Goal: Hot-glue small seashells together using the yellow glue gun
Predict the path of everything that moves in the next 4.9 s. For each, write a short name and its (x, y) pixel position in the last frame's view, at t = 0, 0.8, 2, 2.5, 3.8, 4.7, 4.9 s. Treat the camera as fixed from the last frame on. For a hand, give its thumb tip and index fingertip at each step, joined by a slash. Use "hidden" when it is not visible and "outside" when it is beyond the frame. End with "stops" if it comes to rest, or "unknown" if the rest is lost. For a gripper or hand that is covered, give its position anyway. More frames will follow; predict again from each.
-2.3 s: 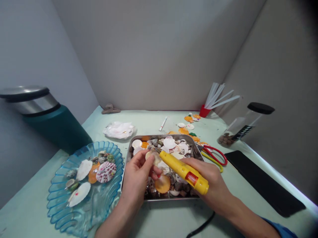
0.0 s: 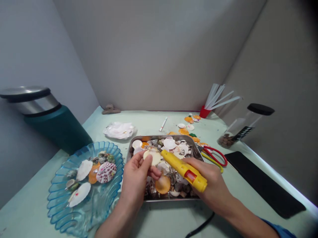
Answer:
yellow hot glue gun: (184, 170) (183, 171) (183, 171) (184, 171) (179, 163) (172, 174) (172, 174)
cream seashell with small shells glued on: (152, 157) (151, 157) (154, 158) (154, 158) (146, 153) (155, 158) (156, 158)
left hand: (155, 154)/(152, 153) (154, 154)/(151, 153) (159, 155)/(157, 155) (158, 156)/(157, 154) (148, 151)/(146, 149) (156, 156)/(156, 155) (159, 155)/(159, 154)
right hand: (185, 172)/(181, 169) (185, 173)/(181, 171) (185, 171)/(180, 168) (185, 172)/(180, 169) (188, 172)/(178, 157) (166, 152)/(163, 150) (166, 152)/(162, 151)

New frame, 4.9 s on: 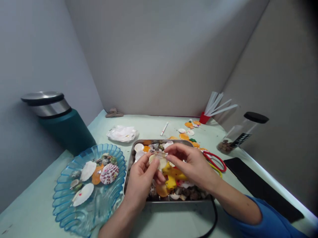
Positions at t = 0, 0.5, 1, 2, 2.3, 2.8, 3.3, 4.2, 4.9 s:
left hand: (160, 158)/(160, 157) (161, 159)/(162, 161) (163, 160)/(163, 163) stops
right hand: (168, 155)/(164, 154) (167, 157)/(165, 154) (167, 156)/(165, 155) (166, 158)/(164, 156) (166, 158)/(165, 157) (168, 158)/(163, 155) (168, 159)/(164, 158) (169, 158)/(166, 159) (170, 157)/(167, 160)

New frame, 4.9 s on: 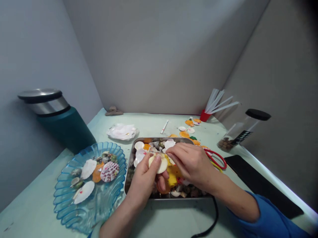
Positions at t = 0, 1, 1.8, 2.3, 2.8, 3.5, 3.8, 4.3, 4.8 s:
cream seashell with small shells glued on: (158, 162) (157, 162) (156, 163) (160, 164) (160, 164) (160, 164) (161, 164) (163, 167) (157, 162)
left hand: (161, 155)/(162, 162) (163, 154)/(161, 162) (160, 155)/(160, 162) (163, 157)/(164, 162) (164, 158)/(166, 164) (164, 159)/(165, 165) (165, 159)/(166, 165) (169, 164)/(170, 175) (161, 156)/(163, 164)
right hand: (170, 155)/(168, 157) (167, 160)/(172, 164) (168, 160)/(168, 161) (169, 155)/(171, 164) (169, 155)/(174, 164) (170, 156)/(176, 166) (171, 153)/(171, 161) (169, 157)/(167, 162) (171, 151)/(164, 151)

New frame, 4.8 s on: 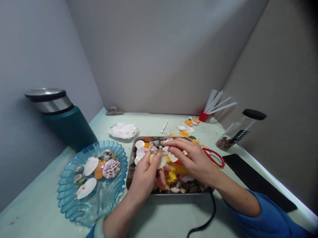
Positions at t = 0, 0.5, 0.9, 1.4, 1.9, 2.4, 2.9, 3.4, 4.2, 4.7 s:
yellow hot glue gun: (175, 171) (171, 171) (201, 153) (181, 168) (177, 173) (175, 172) (175, 168) (173, 167) (173, 172) (174, 172)
cream seashell with small shells glued on: (158, 159) (148, 154) (147, 155) (150, 155) stops
left hand: (161, 153)/(163, 161) (152, 148)/(152, 154) (151, 149)/(152, 154) (154, 148)/(153, 155) (154, 148)/(155, 156) (155, 149)/(155, 157) (156, 149)/(154, 156) (155, 150)/(156, 158) (155, 150)/(155, 156) (155, 151)/(155, 159)
right hand: (171, 149)/(165, 149) (181, 175)/(175, 165) (185, 163)/(178, 153) (175, 175)/(172, 170) (175, 180)/(170, 166) (175, 177)/(171, 163) (175, 175)/(169, 165) (171, 174)/(167, 163) (170, 178)/(168, 168) (170, 180)/(169, 166)

